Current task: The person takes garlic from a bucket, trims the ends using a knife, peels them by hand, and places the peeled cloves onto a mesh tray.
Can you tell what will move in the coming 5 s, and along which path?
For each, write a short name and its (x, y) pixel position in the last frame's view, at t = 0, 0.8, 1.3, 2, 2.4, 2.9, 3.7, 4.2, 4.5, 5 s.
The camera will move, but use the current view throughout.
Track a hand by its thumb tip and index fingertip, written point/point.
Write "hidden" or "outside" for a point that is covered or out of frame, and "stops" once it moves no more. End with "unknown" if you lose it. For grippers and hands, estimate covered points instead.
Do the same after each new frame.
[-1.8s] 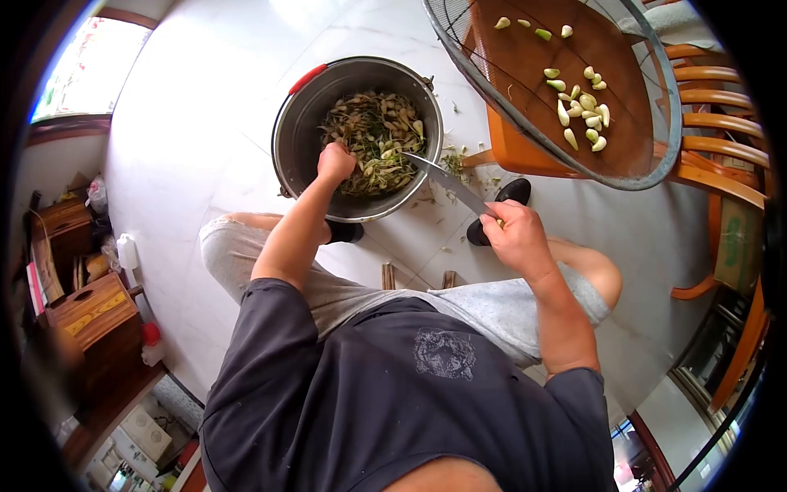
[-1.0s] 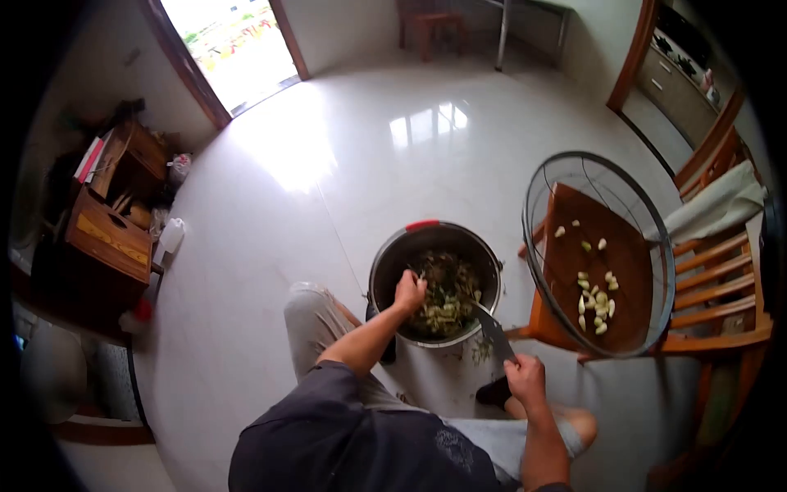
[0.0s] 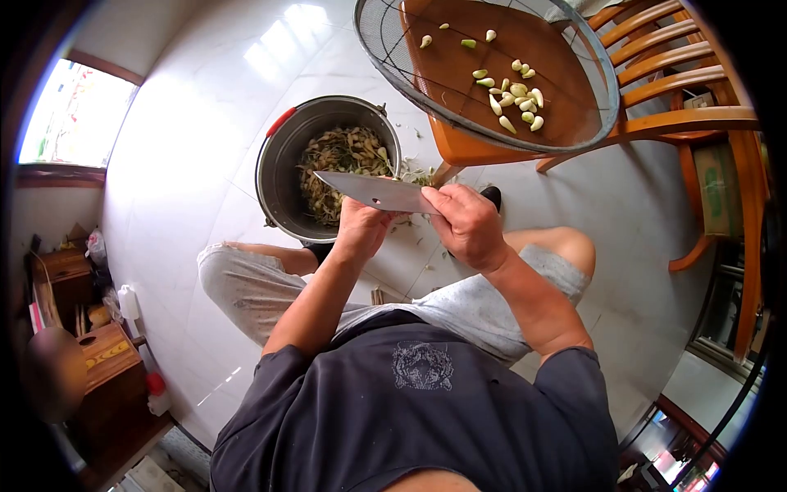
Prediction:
large kitchen knife: (391, 194) (429, 177) (415, 164) (430, 186) (437, 196) (425, 201) (411, 190) (401, 178) (393, 170) (396, 200)
garlic clove with green stem: (375, 181) (390, 181) (385, 178) (390, 186) (390, 184) (468, 101) hidden hidden hidden hidden
plump garlic clove: hidden hidden hidden hidden hidden hidden hidden (323, 158) (372, 174) hidden
left hand: (391, 193)/(391, 179) (386, 183)/(397, 171) (381, 180)/(379, 171) (391, 187)/(385, 183) (387, 187)/(384, 178) (466, 83)/(460, 89) (311, 182)/(310, 176) (322, 161)/(320, 161) (363, 179)/(369, 169) (394, 192)/(401, 190)
right hand: (432, 207)/(428, 193) (458, 203)/(456, 198) (449, 198)/(446, 187) unknown

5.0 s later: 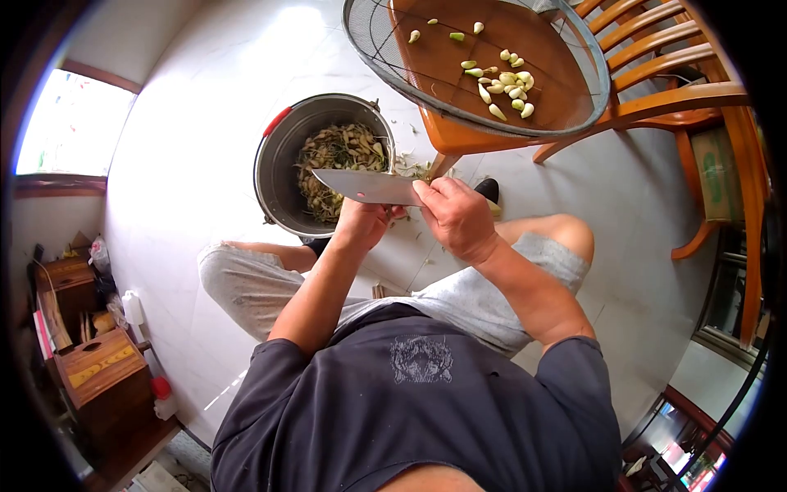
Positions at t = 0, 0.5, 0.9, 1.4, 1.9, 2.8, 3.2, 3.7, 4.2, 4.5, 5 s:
large kitchen knife: (387, 189) (384, 193) (389, 190) (415, 168) (389, 176) (427, 185) (418, 177) (400, 175) (390, 168) (387, 154) (390, 166)
plump garlic clove: hidden hidden hidden (377, 180) (383, 185) (443, 126) (479, 95) stops
slender garlic clove: hidden hidden hidden hidden hidden hidden hidden hidden (310, 155) (354, 168) (386, 174)
left hand: (386, 182)/(393, 180) (384, 182)/(392, 186) (387, 187)/(391, 187) (377, 183)/(378, 171) (383, 182)/(374, 179) (420, 122)/(411, 115) (297, 128)/(300, 132) (311, 167)/(307, 171) (306, 151)/(301, 150) (347, 168)/(351, 157) (387, 179)/(380, 169)
right hand: (424, 202)/(421, 185) (424, 202)/(421, 185) (429, 201)/(426, 192) (446, 192)/(442, 183) (431, 200)/(426, 188) (452, 203)/(456, 206) (448, 200)/(449, 197) (431, 191)/(430, 189) (422, 190)/(419, 183) (422, 185)/(418, 175) (431, 192)/(427, 181)

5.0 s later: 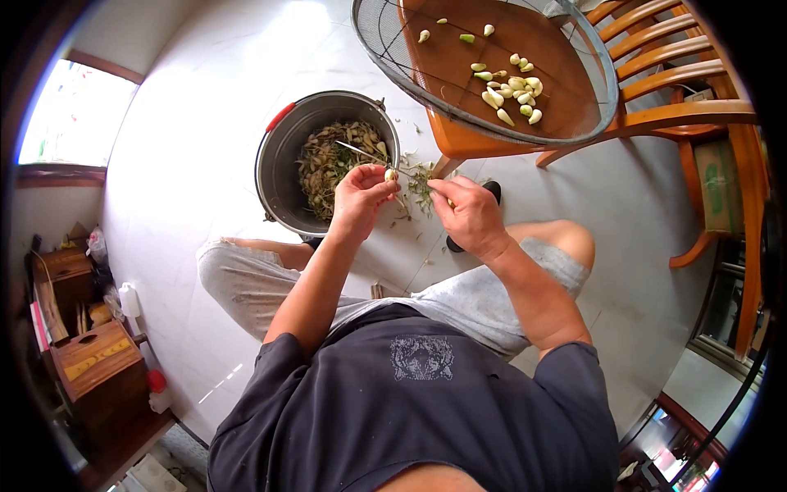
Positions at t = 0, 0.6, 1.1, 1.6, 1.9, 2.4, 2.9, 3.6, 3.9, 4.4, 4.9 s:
large kitchen knife: (396, 169) (394, 182) (395, 182) (407, 173) (406, 162) (399, 189) (397, 193) (437, 172) (425, 170) (413, 167) (398, 186)
slender garlic clove: (391, 176) hidden hidden (392, 181) (389, 173) hidden hidden (391, 184) (392, 186) (392, 180) (407, 155)
right hand: (437, 197)/(433, 185) (433, 200)/(428, 183) (434, 203)/(430, 188) (448, 205)/(444, 190) (450, 199)/(446, 182) (440, 201)/(440, 186) (439, 204)/(437, 190) (466, 199)/(463, 195) (454, 197)/(450, 192) (443, 198)/(437, 188) (437, 206)/(433, 196)

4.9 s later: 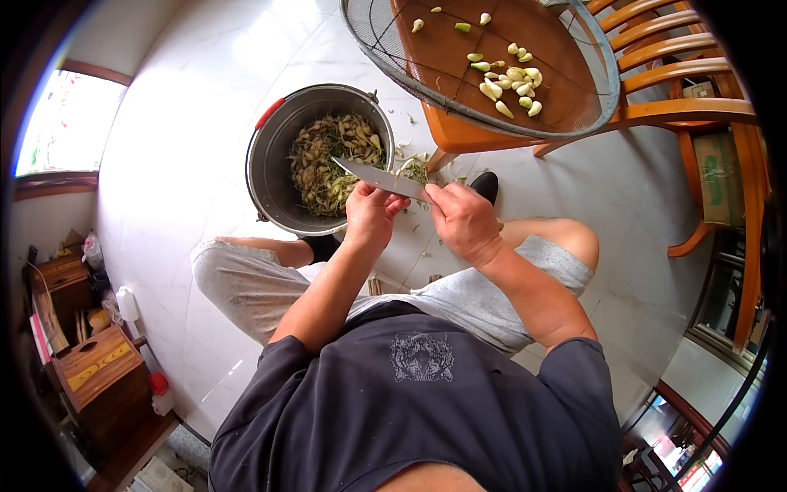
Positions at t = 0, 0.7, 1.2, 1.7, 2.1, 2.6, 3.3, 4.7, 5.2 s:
large kitchen knife: (393, 183) (423, 184) (419, 172) (402, 173) (404, 176) (392, 172) (382, 174) (396, 166) (397, 182)
slender garlic clove: (402, 149) (428, 105) (473, 66) stops
small garlic clove: hidden hidden hidden hidden hidden (297, 149) (349, 170) (397, 172) (407, 164)
left hand: (390, 180)/(388, 178) (428, 109)/(415, 110) (293, 134)/(295, 141) (297, 158)/(294, 161) (300, 150)/(298, 153) (289, 150)/(291, 147) (353, 173)/(355, 178) (392, 172)/(392, 171) (395, 180)/(398, 176)
right hand: (435, 204)/(431, 193) (452, 204)/(452, 203) (453, 200)/(450, 193) (434, 192)/(430, 185) (436, 194)/(435, 191) (428, 195)/(427, 189) (428, 196)/(423, 186) (440, 196)/(436, 186) (436, 203)/(434, 189)

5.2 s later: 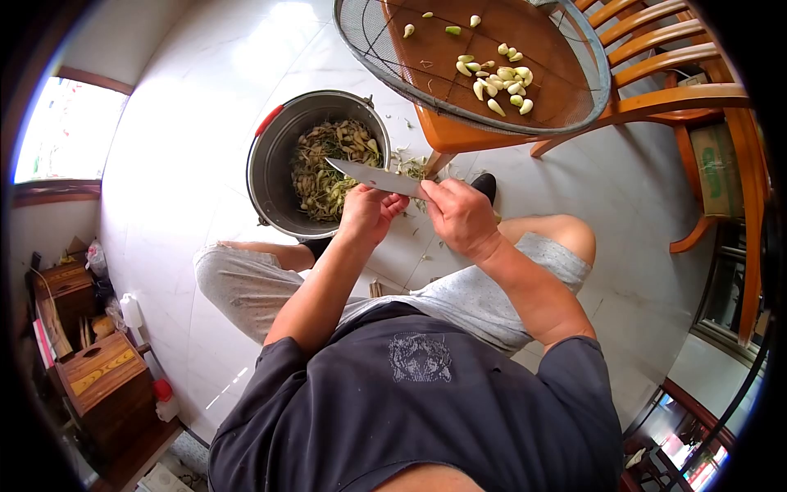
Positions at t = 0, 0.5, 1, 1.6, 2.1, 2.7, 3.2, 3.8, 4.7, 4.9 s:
large kitchen knife: (391, 182) (392, 183) (436, 180) (412, 175) (404, 175) (368, 183) (378, 191) (383, 190) (406, 164) (386, 170)
small garlic clove: (401, 164) (412, 154) (425, 142) hidden hidden hidden hidden hidden hidden hidden
small greenish garlic clove: hidden hidden hidden hidden hidden (354, 190) hidden hidden (381, 172) (385, 177)
left hand: (390, 181)/(393, 177) (389, 178)/(393, 177) (424, 147)/(427, 146) (319, 174)/(315, 176) (316, 177)/(314, 170) (369, 187)/(368, 182) (375, 190)/(375, 180) (380, 190)/(380, 188) (376, 174)/(384, 171) (379, 180)/(388, 180)
right hand: (430, 201)/(427, 187) (434, 199)/(434, 192) (452, 198)/(455, 202) (443, 196)/(444, 195) (433, 193)/(434, 191) (414, 198)/(408, 186) (423, 203)/(417, 188) (425, 200)/(419, 188) (439, 190)/(436, 182) (433, 195)/(427, 183)

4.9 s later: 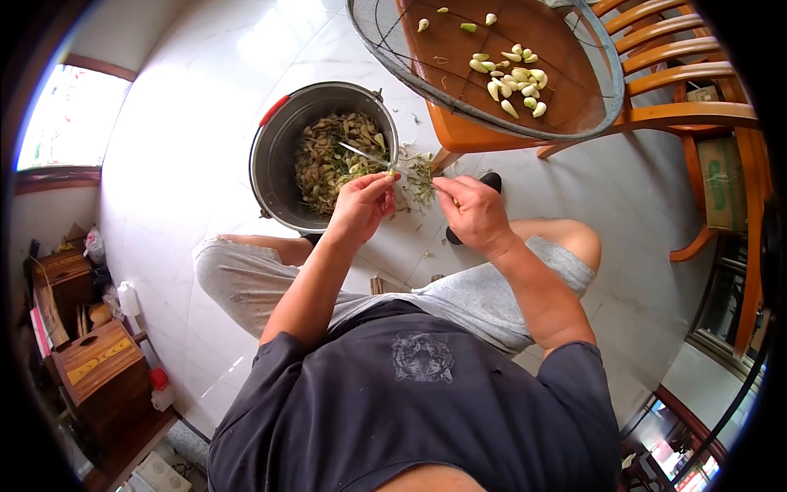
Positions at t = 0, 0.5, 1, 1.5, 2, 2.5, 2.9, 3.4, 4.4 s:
large kitchen knife: (396, 167) (426, 177) (430, 182) (426, 166) (421, 173) (411, 162) (398, 143) (346, 118) (348, 155)
left hand: (388, 177)/(397, 177) (390, 184)/(394, 185) (471, 66)/(455, 71) (353, 168)/(349, 168) (356, 174)/(351, 171) (349, 165)/(346, 166) (346, 165)/(347, 161) (342, 176)/(346, 171) (345, 170)/(349, 171)
right hand: (443, 196)/(438, 183) (457, 200)/(456, 197) (459, 200)/(464, 202) (456, 193)/(457, 192) (448, 198)/(450, 201) (440, 197)/(444, 193) (418, 182)/(422, 180) (350, 163)/(358, 157) (402, 183)/(393, 166)

